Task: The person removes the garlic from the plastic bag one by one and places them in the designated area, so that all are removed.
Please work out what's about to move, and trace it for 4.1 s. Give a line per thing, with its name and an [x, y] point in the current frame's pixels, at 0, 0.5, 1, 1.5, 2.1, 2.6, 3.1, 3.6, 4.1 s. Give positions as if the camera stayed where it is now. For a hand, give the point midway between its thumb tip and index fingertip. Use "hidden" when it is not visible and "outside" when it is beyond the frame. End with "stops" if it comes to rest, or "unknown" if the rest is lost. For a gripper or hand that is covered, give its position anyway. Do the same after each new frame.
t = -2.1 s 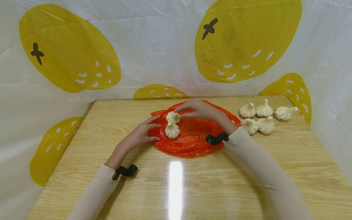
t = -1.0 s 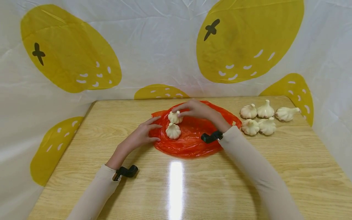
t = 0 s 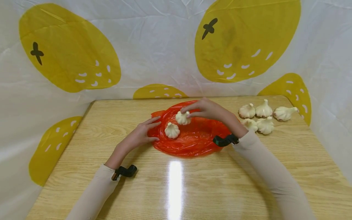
white garlic bulb: [183, 118] [191, 120] [196, 120] [200, 121] [203, 122] [209, 122] [216, 120] [223, 121] [229, 121]
right hand: [189, 116] [195, 118] [200, 118] [205, 118] [208, 119] [215, 119] [222, 118] [228, 118] [236, 117]

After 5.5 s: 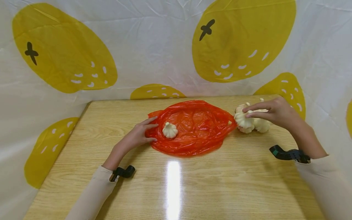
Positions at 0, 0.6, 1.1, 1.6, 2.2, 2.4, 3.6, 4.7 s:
white garlic bulb: [244, 120] [253, 122] [260, 122] [267, 121] [272, 118] [274, 117] [281, 121] [278, 125]
right hand: [252, 116] [262, 117] [270, 117] [276, 115] [282, 111] [286, 109] [291, 115] [283, 119]

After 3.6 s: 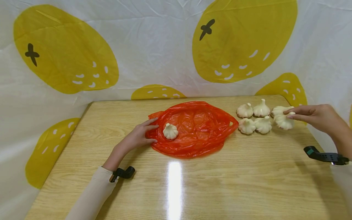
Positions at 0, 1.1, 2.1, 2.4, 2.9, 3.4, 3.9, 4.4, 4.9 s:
right hand: [293, 115] [285, 120] [265, 110] [248, 113] [224, 123] [207, 127] [194, 126] [182, 126] [172, 127]

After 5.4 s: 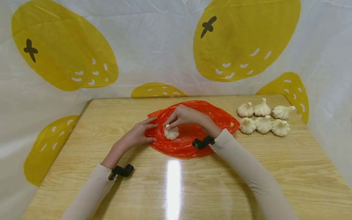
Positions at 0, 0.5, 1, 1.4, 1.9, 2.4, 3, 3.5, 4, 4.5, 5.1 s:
white garlic bulb: [172, 132] [173, 132] [177, 130] [181, 130] [185, 129] [188, 128] [193, 129] [199, 128] [203, 129] [208, 129] [213, 128]
right hand: [170, 128] [173, 129] [178, 127] [182, 127] [188, 125] [191, 125] [197, 126] [203, 126] [207, 126] [214, 125] [220, 125]

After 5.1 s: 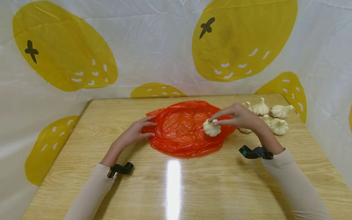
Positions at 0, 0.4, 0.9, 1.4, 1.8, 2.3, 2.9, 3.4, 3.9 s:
white garlic bulb: [212, 128] [214, 128] [219, 127] [226, 128] [236, 130] [247, 132] [260, 134] [276, 138] [281, 139]
right hand: [218, 125] [221, 125] [226, 125] [233, 125] [244, 126] [257, 129] [270, 130] [286, 132] [291, 132]

